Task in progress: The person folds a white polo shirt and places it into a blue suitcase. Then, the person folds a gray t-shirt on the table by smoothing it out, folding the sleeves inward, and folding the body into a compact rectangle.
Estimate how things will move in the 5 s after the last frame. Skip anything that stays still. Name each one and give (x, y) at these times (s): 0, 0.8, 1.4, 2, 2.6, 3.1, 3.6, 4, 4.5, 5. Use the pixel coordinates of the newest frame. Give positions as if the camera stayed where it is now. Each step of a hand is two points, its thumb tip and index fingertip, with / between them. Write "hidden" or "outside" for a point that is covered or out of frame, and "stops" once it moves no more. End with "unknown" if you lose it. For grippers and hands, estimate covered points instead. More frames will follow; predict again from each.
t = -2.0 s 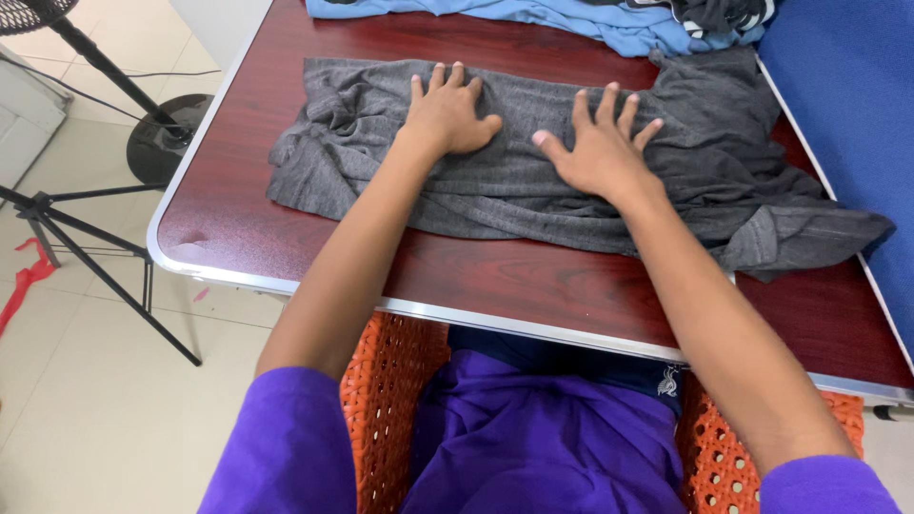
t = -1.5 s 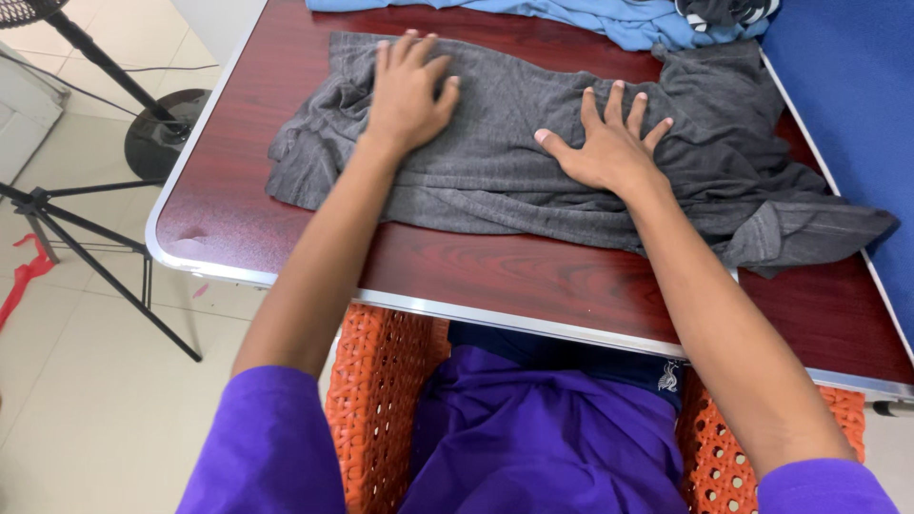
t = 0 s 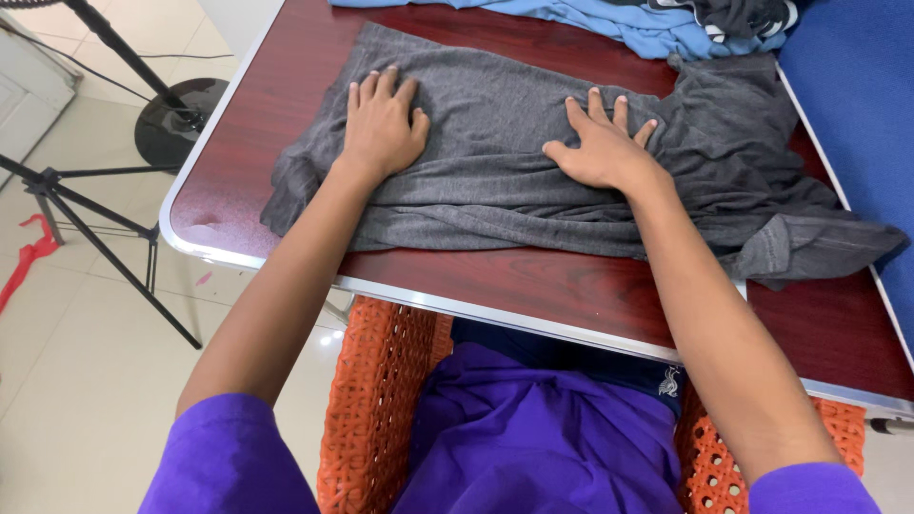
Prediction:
gray t-shirt: (531, 160) (535, 164) (543, 162) (515, 160) (526, 157) (529, 163) (528, 158) (517, 161) (503, 156) (504, 155)
left hand: (418, 115)/(407, 79) (449, 79)/(419, 39) (381, 82)/(345, 53) (684, 120)/(690, 101) (700, 150)/(700, 104) (703, 147)/(699, 103) (680, 112)/(662, 103) (671, 91)/(659, 69) (672, 61)/(679, 56) (709, 71)/outside
right hand: (547, 151)/(573, 101) (547, 139)/(567, 94) (591, 126)/(613, 85) (776, 141)/(784, 123) (781, 152)/(807, 160) (813, 108)/(830, 90) (809, 111)/(821, 114) (787, 121)/(803, 116) (744, 84)/(757, 69) (751, 51)/outside

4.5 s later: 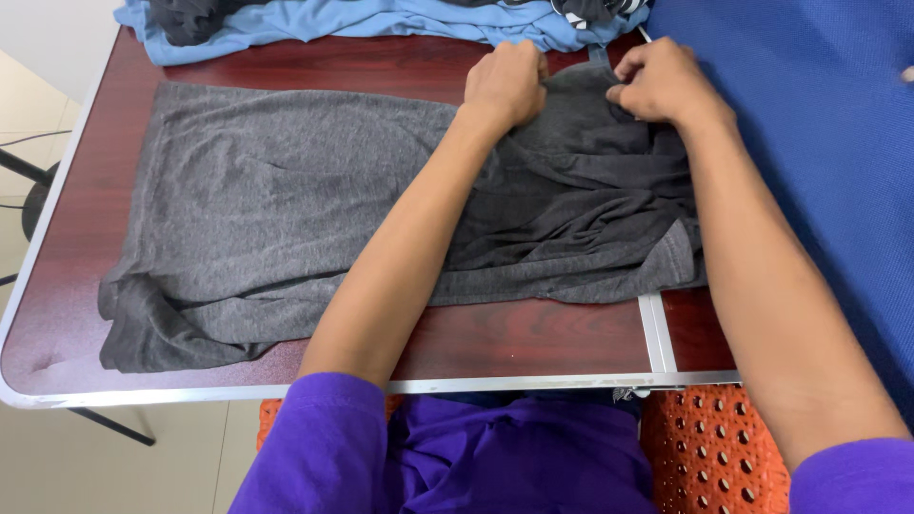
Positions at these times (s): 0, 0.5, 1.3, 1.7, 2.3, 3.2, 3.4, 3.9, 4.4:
gray t-shirt: (393, 207) (391, 209) (435, 213) (433, 218) (425, 223) (414, 237) (419, 237) (421, 238) (435, 253)
left hand: (535, 83)/(541, 77) (573, 89)/(572, 12) (416, 162)/(408, 122) (283, 155)/(258, 122) (286, 182)/(233, 143) (570, 344)/(567, 308) (575, 315)/(565, 304) (588, 305)/(577, 292) (602, 405)/(591, 392)
right hand: (613, 93)/(623, 75) (605, 66)/(634, 1) (537, 194)/(587, 135) (535, 201)/(590, 137) (536, 215)/(588, 138) (657, 330)/(662, 292) (663, 315)/(663, 296) (647, 335)/(645, 298) (676, 444)/(651, 392)

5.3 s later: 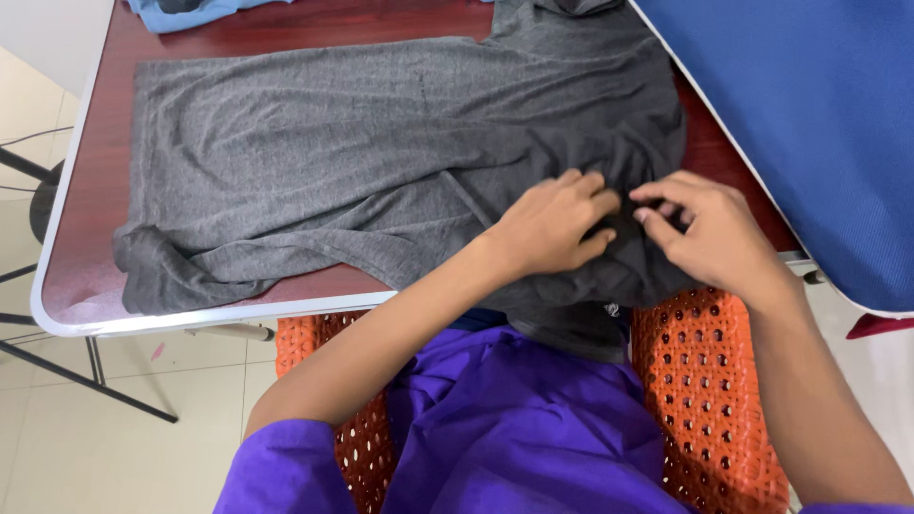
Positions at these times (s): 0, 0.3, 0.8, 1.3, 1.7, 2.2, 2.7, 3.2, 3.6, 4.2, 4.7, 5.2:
gray t-shirt: (428, 164) (428, 168) (422, 154) (409, 151) (411, 152) (407, 151) (426, 157) (388, 171) (381, 173) (397, 173) (398, 168) (399, 162)
left hand: (614, 236)/(614, 208) (624, 165)/(621, 158) (573, 93)/(557, 49) (558, 48)/(542, 30) (552, 40)/outside (549, 38)/outside (328, 50)/(313, 25) (251, 94)/(191, 62) (252, 89)/(205, 54) (465, 4)/outside unknown
right hand: (638, 216)/(632, 191) (676, 151)/(681, 137) (640, 74)/(657, 72) (645, 57)/(655, 43) (659, 69)/(667, 57) (617, 43)/(630, 28) (522, 74)/(544, 30) (444, 82)/(478, 33) (484, 62)/(511, 21) (552, 17)/outside unknown

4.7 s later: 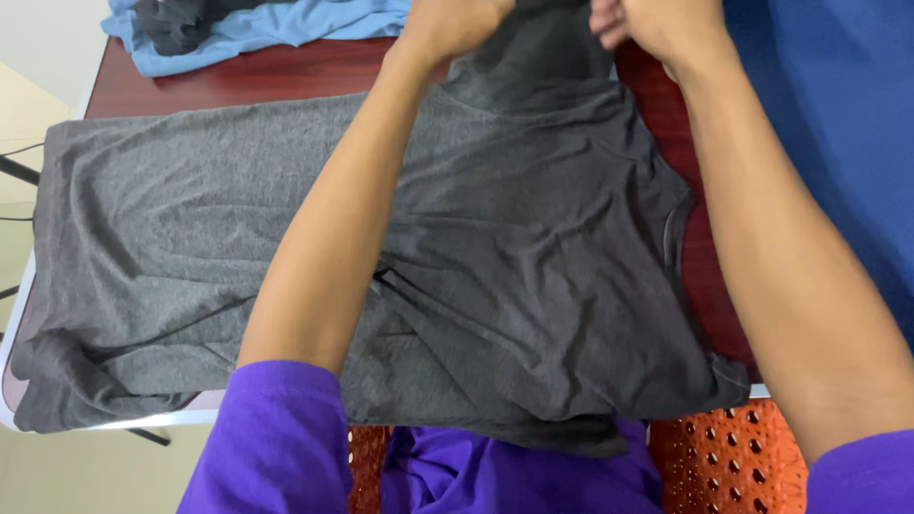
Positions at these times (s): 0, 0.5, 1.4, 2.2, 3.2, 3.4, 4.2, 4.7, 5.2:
gray t-shirt: (400, 251) (401, 246) (384, 244) (410, 247) (401, 268) (384, 285) (305, 317) (283, 327) (277, 335)

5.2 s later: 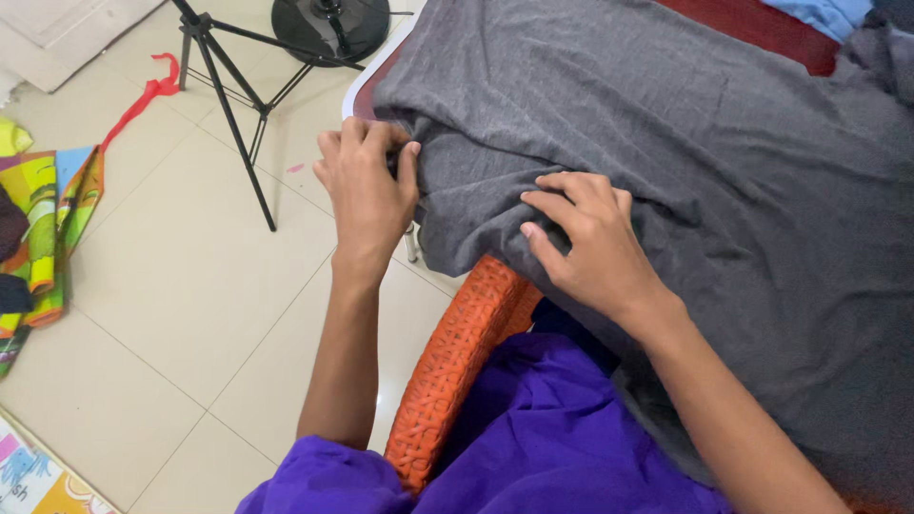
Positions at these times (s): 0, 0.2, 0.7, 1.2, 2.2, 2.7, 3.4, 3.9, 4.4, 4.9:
gray t-shirt: (664, 200) (655, 198) (646, 198) (667, 196) (642, 189) (636, 185) (650, 216) (677, 218) (679, 220) (682, 209)
left hand: (414, 149)/(403, 141) (342, 115)/(334, 107) (333, 140)/(306, 116) (455, 88)/(433, 40) (390, 61)/(369, 49) (383, 62)/(359, 36) (668, 144)/(679, 87) (727, 169)/(737, 106) stops
right hand: (529, 228)/(524, 199) (529, 232)/(526, 192) (566, 247)/(588, 181) (813, 223)/(894, 201) (526, 192)/(554, 136) (526, 194)/(552, 137) (769, 150)/(801, 121) (849, 193)/outside (834, 200)/outside (835, 199)/outside

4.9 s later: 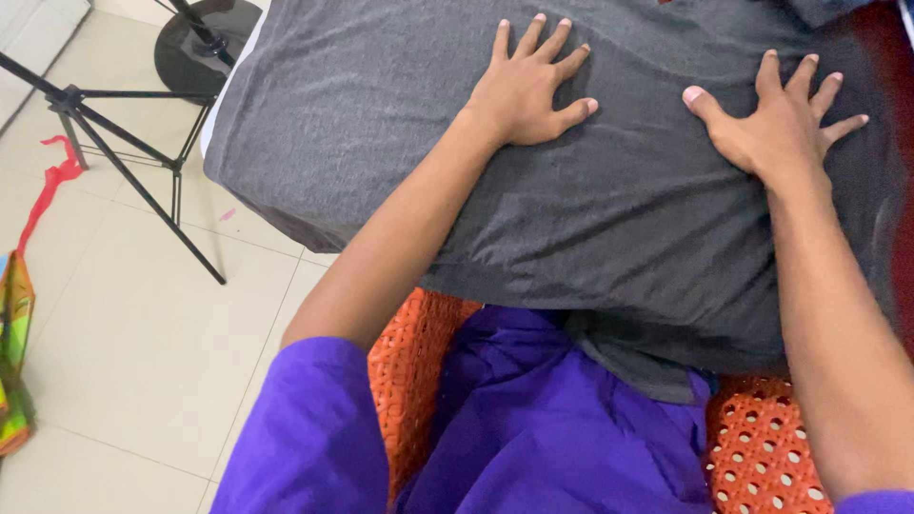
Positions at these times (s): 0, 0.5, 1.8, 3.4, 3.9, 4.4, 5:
gray t-shirt: (564, 150) (578, 138) (578, 138) (578, 138) (586, 119) (592, 116) (592, 124)
left hand: (590, 108)/(582, 45) (496, 78)/(473, 23) (501, 53)/(462, 4) unknown
right hand: (692, 104)/(777, 58) (776, 103)/(847, 72) (782, 130)/(836, 92) (795, 34)/(804, 32) (781, 40)/(792, 9) (799, 42)/(811, 39) (797, 43)/(820, 30)

